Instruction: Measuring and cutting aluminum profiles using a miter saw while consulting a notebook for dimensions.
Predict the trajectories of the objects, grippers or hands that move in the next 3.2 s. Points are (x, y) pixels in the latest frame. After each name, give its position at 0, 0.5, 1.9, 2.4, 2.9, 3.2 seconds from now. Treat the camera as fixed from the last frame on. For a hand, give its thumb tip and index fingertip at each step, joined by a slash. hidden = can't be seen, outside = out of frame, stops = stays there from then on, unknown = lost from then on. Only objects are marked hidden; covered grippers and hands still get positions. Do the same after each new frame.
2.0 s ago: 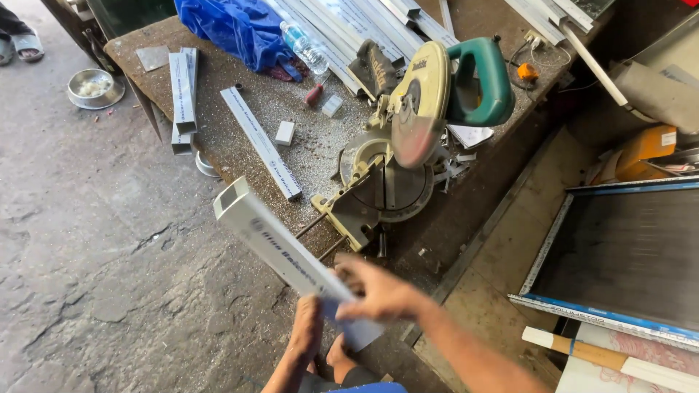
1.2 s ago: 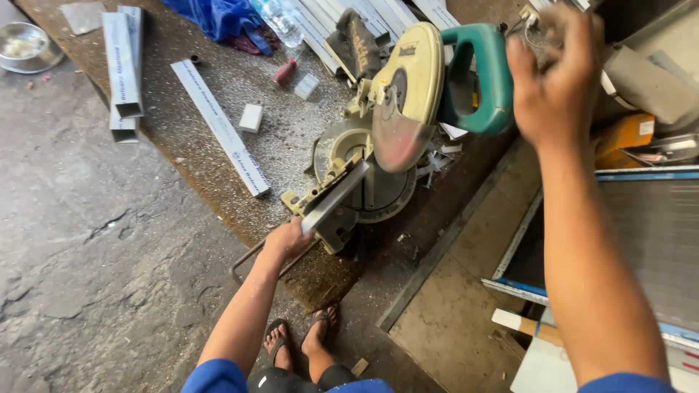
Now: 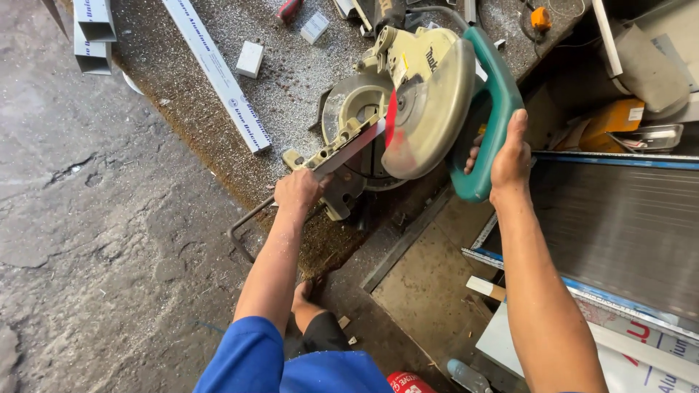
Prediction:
miter saw with green handle: (426, 106) (424, 107) (421, 111) (417, 114) (412, 119) (411, 120)
right hand: (525, 108)/(475, 139) (520, 114)/(471, 144) (507, 130)/(462, 154) (492, 146)/(451, 166) (475, 161)/(437, 174) (470, 167)/(432, 179)

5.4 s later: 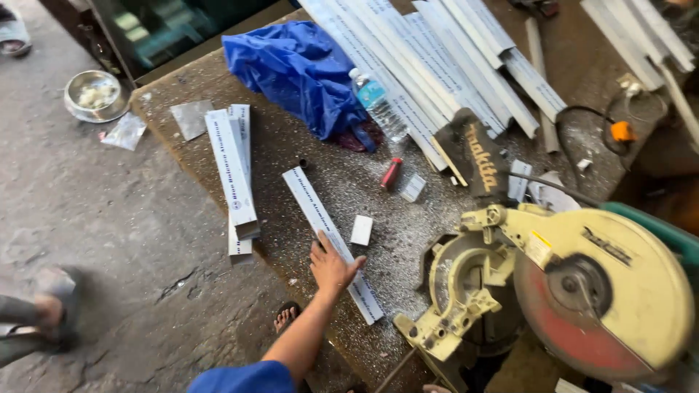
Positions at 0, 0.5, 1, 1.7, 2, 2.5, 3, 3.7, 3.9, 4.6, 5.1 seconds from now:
long aluminum profile: (332, 245) (370, 346) outside (440, 378) (438, 378) (436, 375) (437, 378) (437, 377) (436, 376) (437, 379) (442, 385)
miter saw with green handle: (595, 293) (595, 293) (595, 293) (584, 325) (577, 330) (576, 331) (576, 338) (577, 342) (578, 345) (567, 346) (557, 347)
left hand: (357, 257)/(314, 226) (361, 328)/(344, 291) (443, 391)/(414, 378) (446, 349)/(424, 364) (448, 354)/(425, 363) (446, 352)/(427, 364) (445, 352)/(427, 368) (446, 351)/(427, 367) (446, 351)/(427, 367) (447, 351)/(427, 366) (448, 355)/(431, 370)

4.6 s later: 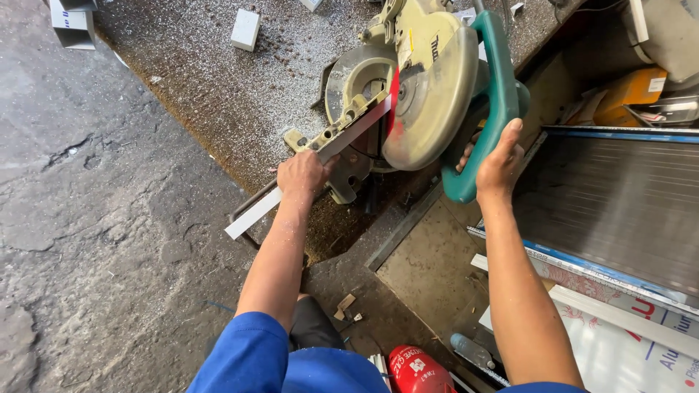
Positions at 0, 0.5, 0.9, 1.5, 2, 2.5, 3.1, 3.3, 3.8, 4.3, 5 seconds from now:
long aluminum profile: (310, 167) (311, 168) (296, 191) (269, 241) (300, 197) (306, 167) (316, 163) stops
miter saw with green handle: (429, 94) (423, 104) (429, 93) (492, 33) (492, 33) (473, 53) (456, 71) (449, 75) (445, 80) (443, 83) (441, 85)
left hand: (335, 161)/(314, 179) (334, 162)/(316, 178) (327, 175)/(304, 194) (315, 288)/(316, 277) (334, 188)/(309, 187) (334, 153)/(310, 173) (337, 160)/(314, 177) stops
right hand: (518, 120)/(471, 140) (493, 144)/(452, 155) (500, 127)/(488, 126) (355, 245)/(343, 244) (421, 142)/(431, 118) unknown

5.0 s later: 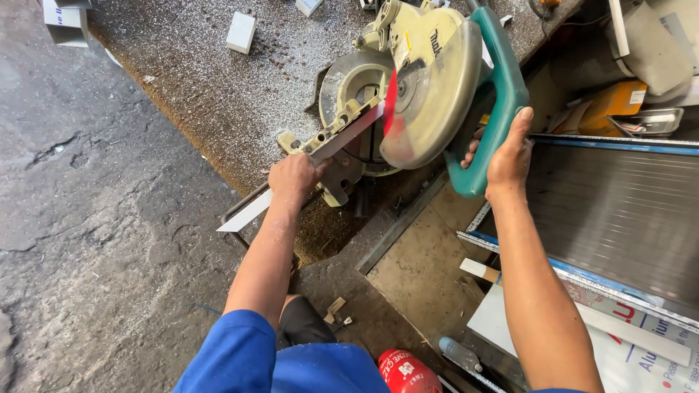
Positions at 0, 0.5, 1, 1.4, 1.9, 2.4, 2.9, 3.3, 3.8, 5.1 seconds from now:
miter saw with green handle: (429, 92) (428, 93) (424, 97) (415, 102) (412, 106) (444, 77) (433, 87) (429, 90) (428, 91) (413, 103)
right hand: (528, 109)/(474, 135) (529, 109)/(475, 134) (515, 124)/(465, 144) (490, 146)/(445, 158) (470, 160)/(432, 165) (574, 58)/(507, 99) (540, 95)/(482, 123) (534, 103)/(478, 129) (530, 108)/(475, 132) (493, 147)/(447, 159)

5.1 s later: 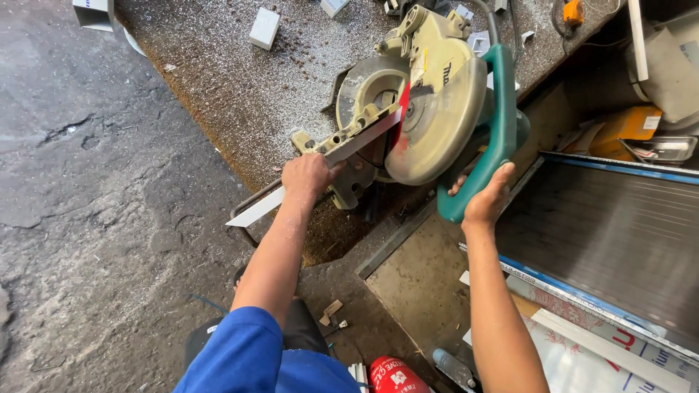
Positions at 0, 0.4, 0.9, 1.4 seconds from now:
long aluminum profile: (316, 168) (316, 167) (273, 259) (229, 263)
miter saw with green handle: (435, 112) (430, 117) (492, 81) (512, 62)
left hand: (339, 167)/(318, 180) (341, 165)/(319, 178) (259, 267)/(269, 286) (217, 295)/(222, 288)
right hand: (513, 162)/(464, 171) (483, 179)/(444, 178) (548, 115)/(597, 90) (359, 125)/(343, 137)

